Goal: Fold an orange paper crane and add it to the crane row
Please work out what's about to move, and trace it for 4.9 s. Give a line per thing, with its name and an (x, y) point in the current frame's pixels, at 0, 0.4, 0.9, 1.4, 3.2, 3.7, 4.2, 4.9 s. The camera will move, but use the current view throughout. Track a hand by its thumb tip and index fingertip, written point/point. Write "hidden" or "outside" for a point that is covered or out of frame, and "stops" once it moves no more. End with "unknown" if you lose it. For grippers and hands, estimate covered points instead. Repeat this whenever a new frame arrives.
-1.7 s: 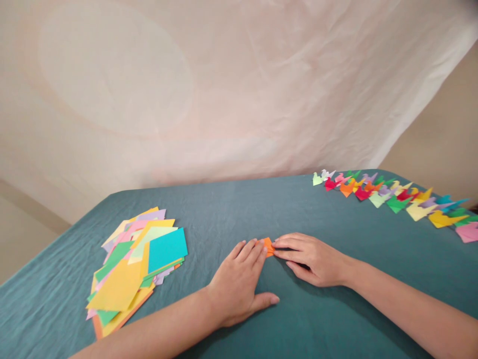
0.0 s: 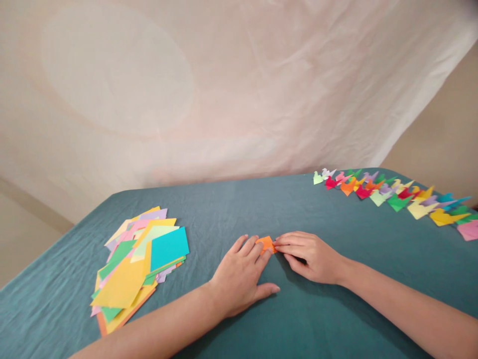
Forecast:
left hand: (282, 292)/(273, 253) (282, 291)/(273, 253) (279, 286)/(272, 251) (274, 279)/(266, 252) unknown
right hand: (289, 256)/(274, 254) (288, 258)/(273, 255) (284, 260)/(272, 257) (283, 260)/(271, 257) (283, 260)/(271, 257) (279, 261)/(266, 254) (274, 267)/(261, 249) (272, 271)/(262, 250)

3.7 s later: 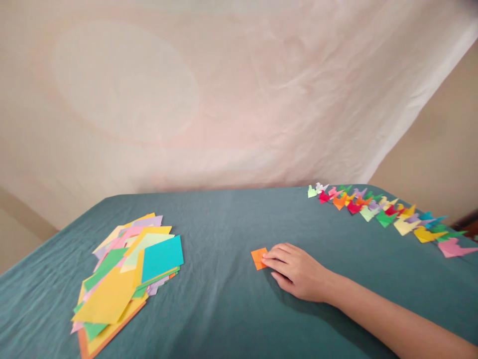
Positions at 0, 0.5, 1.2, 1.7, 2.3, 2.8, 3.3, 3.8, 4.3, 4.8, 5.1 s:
folded orange origami paper: (261, 258) (261, 259) (261, 259) (262, 259) (263, 258) (263, 260) (270, 251) (272, 256) (274, 259) stops
right hand: (275, 275)/(262, 267) (270, 280)/(258, 262) (269, 285)/(258, 263) (275, 287)/(264, 267) (278, 277)/(268, 272) (281, 264)/(271, 266) (282, 255)/(280, 266) (284, 253)/(282, 264) (283, 254)/(282, 263) (284, 252)/(284, 260) (283, 251)/(284, 259)

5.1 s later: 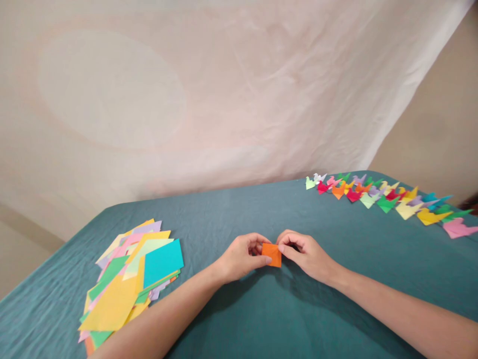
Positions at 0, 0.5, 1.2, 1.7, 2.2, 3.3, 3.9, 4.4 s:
left hand: (274, 262)/(272, 248) (275, 256)/(272, 260) (275, 251)/(272, 257) (274, 253)/(271, 254) (266, 257)/(269, 253) (264, 260)/(266, 257) (264, 261)/(270, 261) (262, 261)/(266, 263)
right hand: (281, 246)/(282, 255) (281, 248)/(281, 256) (278, 250)/(279, 259) (279, 253)/(283, 261) (275, 251)/(271, 247) (274, 260)/(278, 262) (277, 259)/(280, 263) (277, 257)/(280, 261)

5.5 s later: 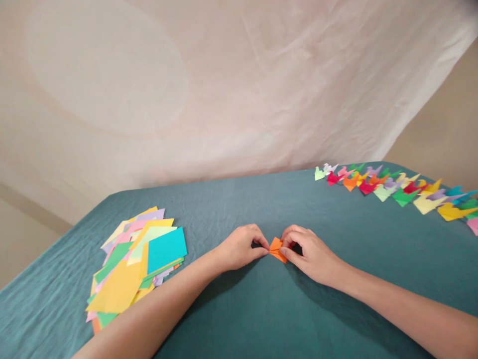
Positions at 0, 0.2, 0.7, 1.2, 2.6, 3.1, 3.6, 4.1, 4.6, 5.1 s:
left hand: (267, 252)/(272, 253) (267, 251)/(271, 254) (271, 250)/(270, 253) (269, 248)/(269, 251) (282, 287)/(275, 253) (282, 288)/(274, 252) (281, 286)/(273, 253) stops
right hand: (284, 248)/(286, 253) (285, 248)/(287, 253) (284, 247)/(287, 253) (285, 248)/(287, 254) (285, 248)/(286, 252) (284, 255)/(276, 255) (283, 262)/(273, 256) (286, 263)/(281, 258) (294, 262)/(288, 262) (288, 264)/(276, 257)

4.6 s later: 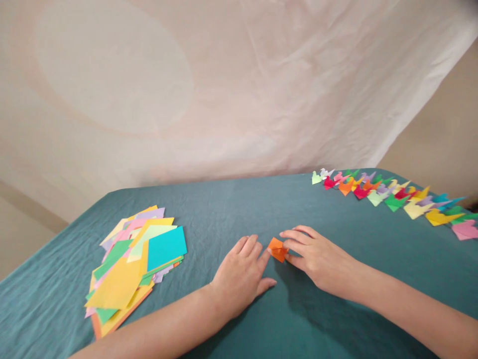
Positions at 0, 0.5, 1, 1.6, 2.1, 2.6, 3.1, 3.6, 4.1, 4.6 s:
left hand: (276, 284)/(271, 251) (277, 283)/(271, 252) (274, 279)/(270, 252) (277, 286)/(274, 254) (275, 285)/(272, 254) (274, 284)/(267, 254) (264, 246)/(263, 244) (268, 250)/(264, 243) (265, 252)/(264, 245) (262, 248)/(266, 241)
right hand: (291, 261)/(286, 261) (285, 264)/(274, 257) (284, 263)/(274, 258) (284, 263)/(275, 258) (284, 262)/(275, 258) (284, 262)/(275, 260) (284, 254)/(274, 257) stops

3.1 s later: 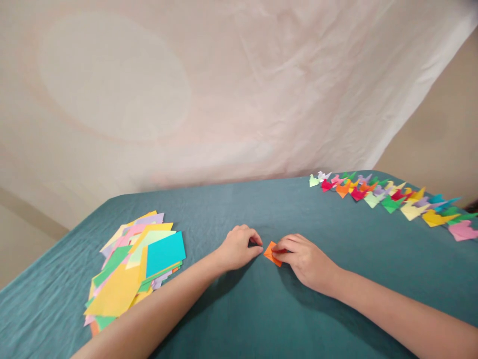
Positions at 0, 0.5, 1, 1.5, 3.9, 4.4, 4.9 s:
left hand: (262, 250)/(262, 248) (266, 254)/(262, 247) (263, 257)/(263, 249) (260, 252)/(265, 245) (275, 279)/(281, 262) stops

